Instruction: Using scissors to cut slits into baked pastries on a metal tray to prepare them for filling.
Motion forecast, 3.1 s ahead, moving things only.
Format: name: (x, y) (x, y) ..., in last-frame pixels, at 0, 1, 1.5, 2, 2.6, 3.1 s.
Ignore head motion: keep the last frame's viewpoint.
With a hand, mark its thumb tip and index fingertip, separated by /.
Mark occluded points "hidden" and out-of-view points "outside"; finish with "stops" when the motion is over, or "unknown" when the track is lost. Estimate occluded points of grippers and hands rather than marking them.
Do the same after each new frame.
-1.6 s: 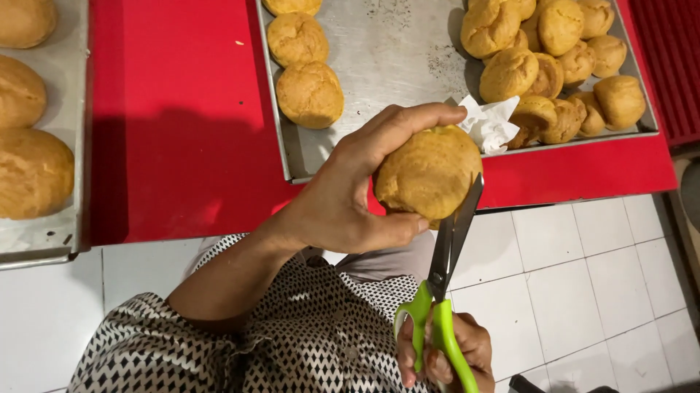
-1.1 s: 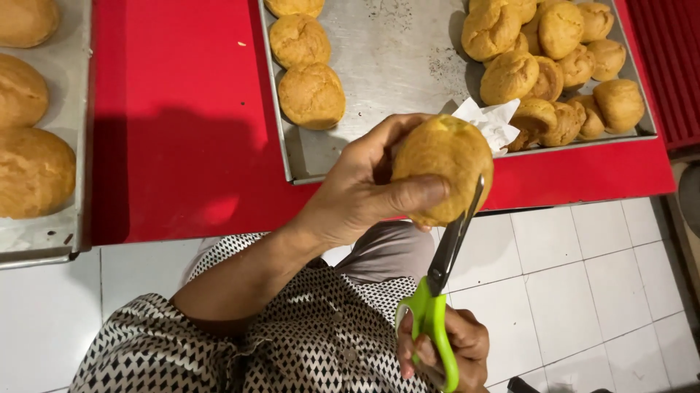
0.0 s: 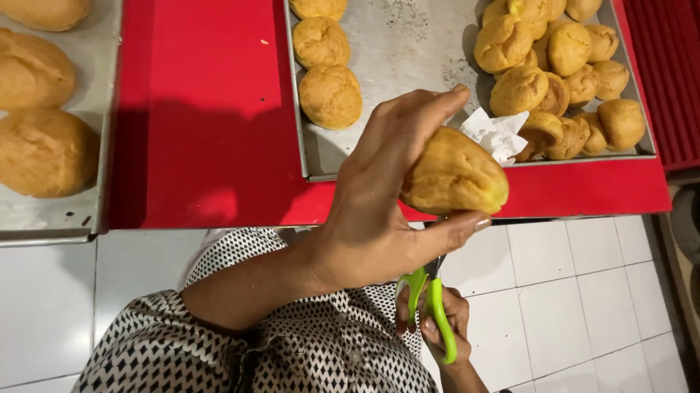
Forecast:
green-handled scissors: (431, 275) (458, 300) (448, 297) (452, 302) (449, 280) (458, 279)
small golden pastry: (454, 175) (445, 183) (434, 186) (434, 194) (420, 192) (423, 180)
left hand: (487, 215)/(456, 98) (445, 145)/(463, 137) (451, 161)/(464, 148) (401, 239)/(462, 149) (420, 234)/(435, 148) (429, 176)/(429, 154)
right hand: (426, 327)/(409, 302) (465, 378)/(448, 358) (446, 362)/(443, 359) (459, 376)/(461, 372) (471, 358)/(449, 328) (485, 358)/(453, 325)

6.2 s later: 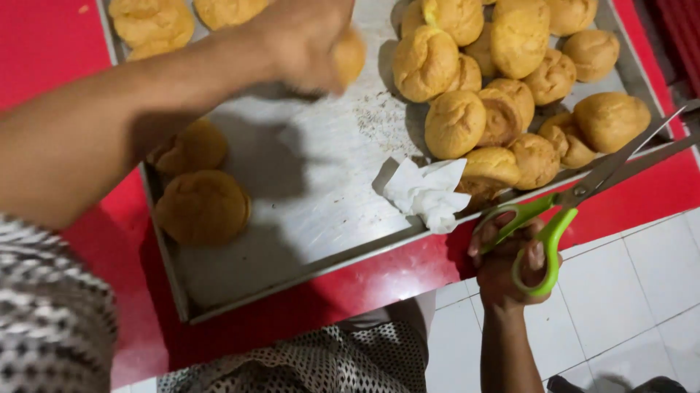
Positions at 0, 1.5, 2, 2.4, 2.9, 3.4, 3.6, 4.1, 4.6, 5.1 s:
green-handled scissors: (575, 193) (575, 202) (578, 207) (579, 206) (572, 204) (567, 198) (568, 195) (569, 194) (573, 188) (610, 214)
large golden pastry: (343, 57) (306, 103) stops
crumpled white tissue: (427, 192) (392, 29) (395, 27) (396, 26) (398, 24) (379, 26) (370, 27) (347, 30) (476, 81) (614, 135)
round cracked golden pastry: (455, 123) (455, 123) (455, 123) (455, 123) (455, 123) (455, 123) (417, 203) (363, 267) stops
golden pastry with browned base: (424, 63) (424, 63) (424, 63) (424, 63) (424, 63) (433, 74) (454, 138) (384, 166) stops
left hand: (325, 114)/(333, 37) (362, 31)/(368, 43) unknown
right hand: (532, 249)/(526, 231) (528, 253)/(499, 232) (529, 259)/(501, 234) (530, 257)/(502, 232) (522, 257)/(495, 254) (518, 248)/(491, 246) (522, 248)/(496, 226) (523, 242)/(497, 230) (526, 237)/(509, 228) (554, 244)/(536, 233)

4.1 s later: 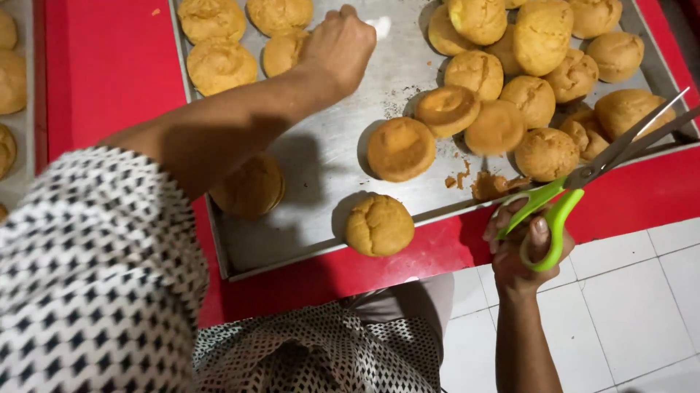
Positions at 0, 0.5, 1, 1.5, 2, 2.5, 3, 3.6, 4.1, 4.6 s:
green-handled scissors: (582, 176) (587, 172) (624, 197) (609, 185) (582, 213) outside (427, 366) outside (393, 380) (375, 387)
large golden pastry: (285, 53) (285, 53) (285, 53) (308, 55) (356, 37) (343, 175) (306, 207) (326, 228) (333, 236) (325, 245)
crumpled white tissue: (377, 27) (496, 73) (631, 125) (605, 131) stops
left hand: (335, 59)/(354, 54) (464, 59)/(473, 59) (584, 134)/(591, 145) (302, 87)/(308, 53) (362, 99)/(355, 23) (344, 285)/(278, 148) (279, 323)/(186, 210) (321, 303)/(228, 261) (322, 314)/(227, 268) (266, 383)/(223, 225)
right hand: (536, 220)/(512, 213) (540, 219)/(524, 212) (569, 228)/(551, 217) (563, 217)/(531, 217) (543, 275)/(529, 256) outside outside outside outside outside

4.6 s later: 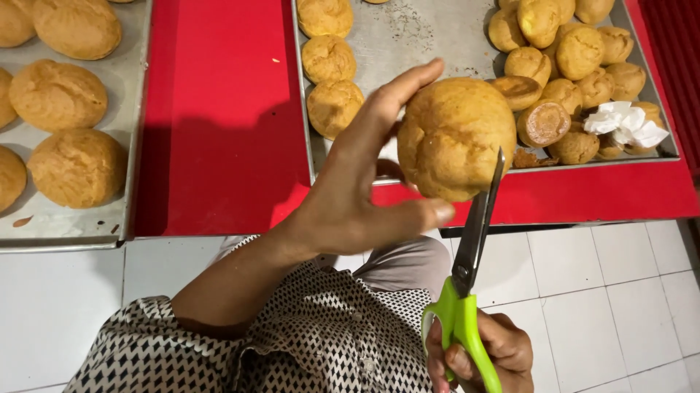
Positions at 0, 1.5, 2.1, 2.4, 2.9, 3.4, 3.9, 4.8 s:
green-handled scissors: (463, 275) (451, 261) (447, 268) (448, 267) (442, 260) (448, 269) (444, 262) (453, 263)
large golden pastry: (456, 138) (439, 131) (431, 140) (433, 138) (428, 133) (436, 135) (432, 131) (441, 141)
left hand: (445, 203)/(439, 70) (451, 162)/(427, 83) (443, 186)/(444, 83) (440, 190)/(450, 80) (450, 161)/(421, 84) (455, 191)/(448, 81) (453, 185)/(426, 70) (445, 202)/(445, 86)
right hand: (451, 356)/(441, 349) (436, 336)/(427, 329) (458, 354)/(429, 317) (446, 347)/(426, 318) (426, 328)/(417, 327) (448, 349)/(428, 315) (430, 332)/(420, 327) (456, 347)/(432, 324)

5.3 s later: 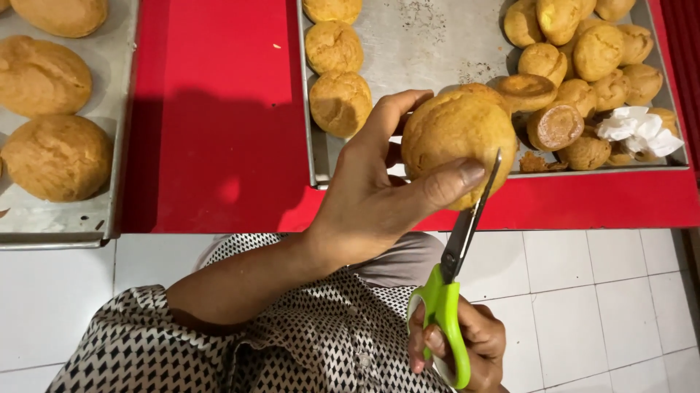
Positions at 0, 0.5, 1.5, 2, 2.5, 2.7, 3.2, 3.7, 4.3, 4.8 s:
green-handled scissors: (450, 264) (453, 270) (452, 275) (449, 275) (441, 280) (442, 280) (455, 282) (457, 281) (460, 276) (481, 256)
large golden pastry: (459, 145) (455, 138) (463, 148) (476, 149) (487, 183) (485, 188) (462, 169) (457, 169) (461, 161) (420, 137)
left hand: (473, 172)/(446, 108) (452, 183)/(442, 77) (472, 187)/(463, 85) (479, 194)/(455, 87) (469, 221)/(476, 142) (461, 222)/(466, 144) (470, 210)/(449, 101) (467, 199)/(460, 107) (431, 213)/(482, 120) (437, 160)/(430, 93)
right hand: (429, 336)/(418, 329) (450, 358)/(426, 317) (435, 347)/(424, 336) (423, 336)/(414, 324) (417, 310)/(418, 305) (419, 308)/(421, 302) (442, 353)/(433, 337) (440, 346)/(424, 318) (454, 353)/(435, 339) (492, 350)/(464, 322)

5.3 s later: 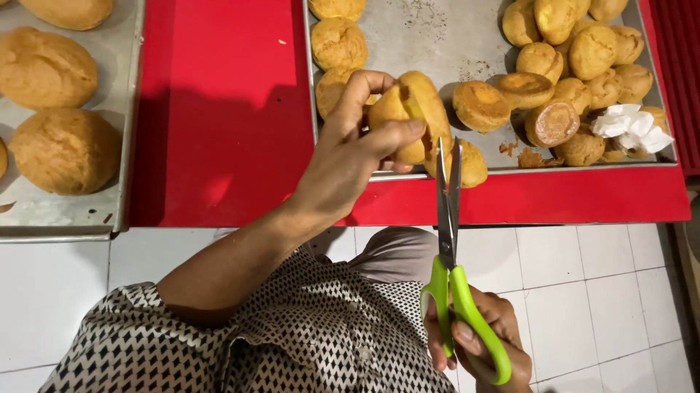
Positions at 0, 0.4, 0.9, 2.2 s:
green-handled scissors: (447, 249) (452, 252) (446, 240) (537, 210)
large golden pastry: (410, 120) (415, 124) (441, 144) (436, 4)
left hand: (420, 125)/(406, 101) (425, 139)/(425, 92) (439, 175)/(454, 113) (414, 22)/outside
right hand: (459, 335)/(432, 308) (462, 337)/(438, 288) (450, 314)/(434, 301) (513, 265)/(508, 267)

